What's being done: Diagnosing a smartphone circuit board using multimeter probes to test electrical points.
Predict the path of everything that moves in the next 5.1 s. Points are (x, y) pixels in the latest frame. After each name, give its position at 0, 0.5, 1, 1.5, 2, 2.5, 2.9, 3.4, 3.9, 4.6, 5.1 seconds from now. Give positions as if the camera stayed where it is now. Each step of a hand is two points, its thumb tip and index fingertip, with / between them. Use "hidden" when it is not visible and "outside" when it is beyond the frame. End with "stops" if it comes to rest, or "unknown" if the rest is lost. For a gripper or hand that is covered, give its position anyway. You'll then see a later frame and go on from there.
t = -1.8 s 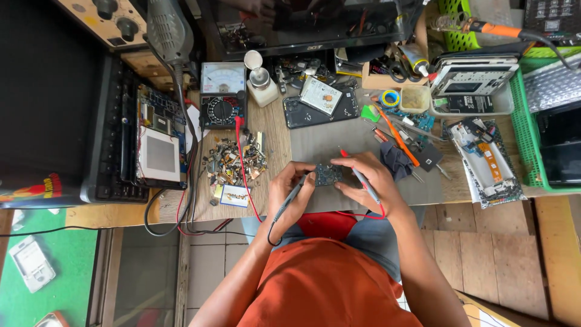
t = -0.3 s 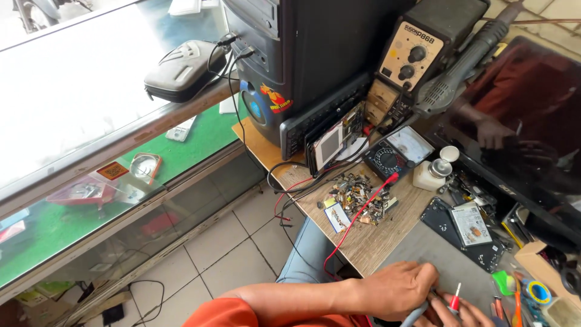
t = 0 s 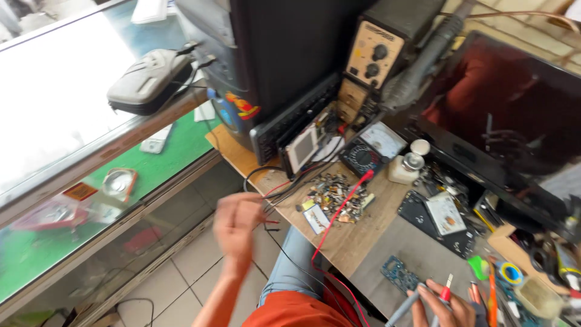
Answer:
gray probe with black lead: (405, 307) (409, 306) (412, 306) (371, 288) (370, 264) (368, 257) (367, 255) (375, 266) (370, 276) (374, 276) (380, 276)
gray and red probe with red lead: (442, 304) (444, 316) (445, 316) (428, 324) (441, 322) (431, 317) (432, 314) outside outside stops
left hand: (251, 204)/(257, 200) (274, 264)/(275, 261) (300, 262)/(308, 271) (424, 309)/(432, 278) (404, 271)/(402, 262) (402, 261)/(400, 254) (401, 258)/(401, 251) (405, 278)/(409, 267) (404, 286)/(408, 278) (408, 285)/(411, 279) (410, 284)/(414, 279)
right hand: (411, 289)/(425, 287) (424, 293)/(429, 284) (419, 297)/(428, 284) (405, 294)/(412, 285) (411, 299)/(428, 281) (407, 295)/(419, 278) (410, 291)/(420, 278) (454, 299)/(454, 284) (432, 303)/(427, 303) stops

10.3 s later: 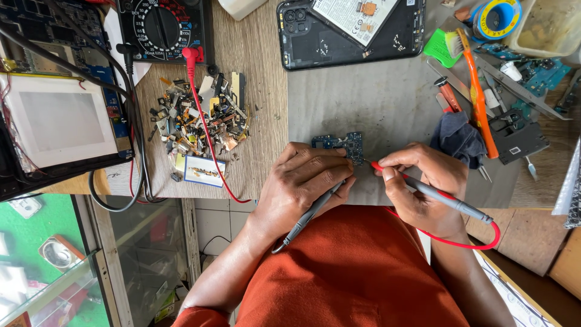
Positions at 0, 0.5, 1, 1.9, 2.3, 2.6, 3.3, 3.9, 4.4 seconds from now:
small blue circuit board: (340, 144) (340, 144) (340, 144) (340, 144) (340, 144) (340, 144) (340, 144) (340, 144) (346, 158)
gray probe with black lead: (310, 212) (311, 212) (308, 212) (309, 211) (309, 212) (309, 212) (307, 216) (296, 222) (290, 209)
gray and red probe with red lead: (433, 192) (433, 192) (433, 192) (431, 192) (430, 192) (430, 192) (432, 192) (435, 185) (391, 167)
left hand: (352, 175)/(353, 173) (351, 175)/(353, 174) (350, 175)/(352, 173) (348, 175)/(350, 174) (350, 174)/(352, 174) (350, 175)/(350, 175) (349, 180)/(348, 175) (346, 196)/(342, 191) (323, 180)/(326, 159)
right hand: (391, 165)/(385, 167) (390, 164)/(385, 166) (389, 164)/(386, 166) (389, 164)/(384, 166) (388, 164)/(383, 166) (387, 164)/(383, 165) (389, 164)/(383, 163) (395, 162)/(390, 141) (350, 171)/(359, 130)

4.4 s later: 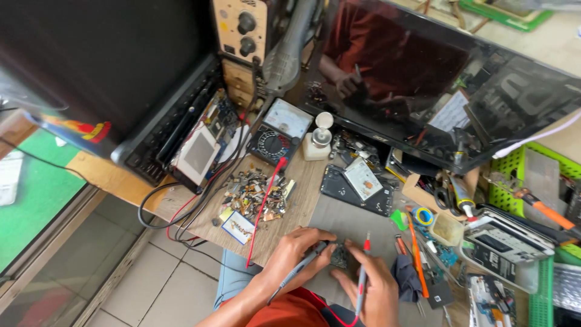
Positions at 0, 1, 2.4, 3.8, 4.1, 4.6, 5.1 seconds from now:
small blue circuit board: (339, 255) (337, 265) (344, 258) (356, 246) (355, 247) (347, 240) (350, 240)
gray probe with black lead: (300, 266) (303, 269) (318, 257) (313, 268) (317, 273) (315, 270) (313, 269)
gray and red probe with red lead: (363, 275) (374, 284) (372, 268) (398, 281) (390, 283) (373, 278) (391, 275)
left hand: (333, 249)/(336, 240) (330, 251)/(331, 239) (338, 246)/(340, 239) (345, 256)/(342, 248) (350, 263)/(352, 255) (347, 260)/(346, 253) (345, 260)/(342, 254)
right hand: (334, 271)/(349, 243) (354, 267)/(360, 248) (346, 274)/(352, 248) (382, 261)/(382, 241) (371, 259)/(372, 243) (349, 259)/(352, 240) (377, 255)/(378, 238)

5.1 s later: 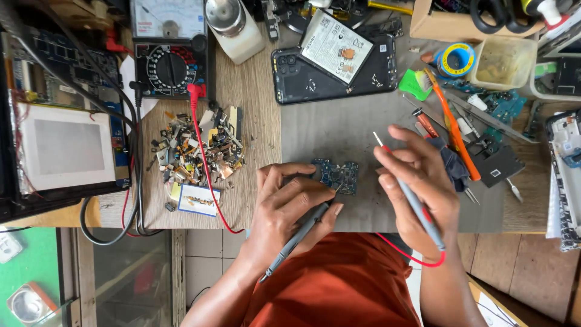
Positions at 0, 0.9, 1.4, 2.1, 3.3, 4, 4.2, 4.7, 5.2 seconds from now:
gray probe with black lead: (298, 237) (301, 234) (300, 228) (288, 223) (298, 234) (304, 232) stops
gray and red probe with red lead: (413, 199) (428, 201) (427, 197) (385, 202) (425, 199) (416, 210) stops
left hand: (339, 204)/(332, 198) (344, 199)/(336, 190) (341, 195)/(334, 186) (325, 182)/(316, 167) (335, 193)/(334, 184) (340, 191)/(336, 186) stops
right hand: (386, 175)/(380, 150) (385, 179)/(384, 173) (388, 179)/(381, 171) (345, 195)/(354, 172) (400, 182)/(386, 157) (376, 188)/(367, 184) stops

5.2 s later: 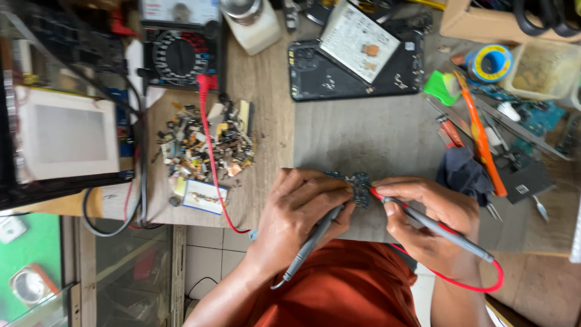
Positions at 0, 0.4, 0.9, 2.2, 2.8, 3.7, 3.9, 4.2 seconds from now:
right hand: (392, 199)/(380, 193) (391, 198)/(380, 190) (392, 199)/(383, 190) (391, 197)/(384, 189) (391, 194)/(384, 189) (396, 193)/(390, 186) stops

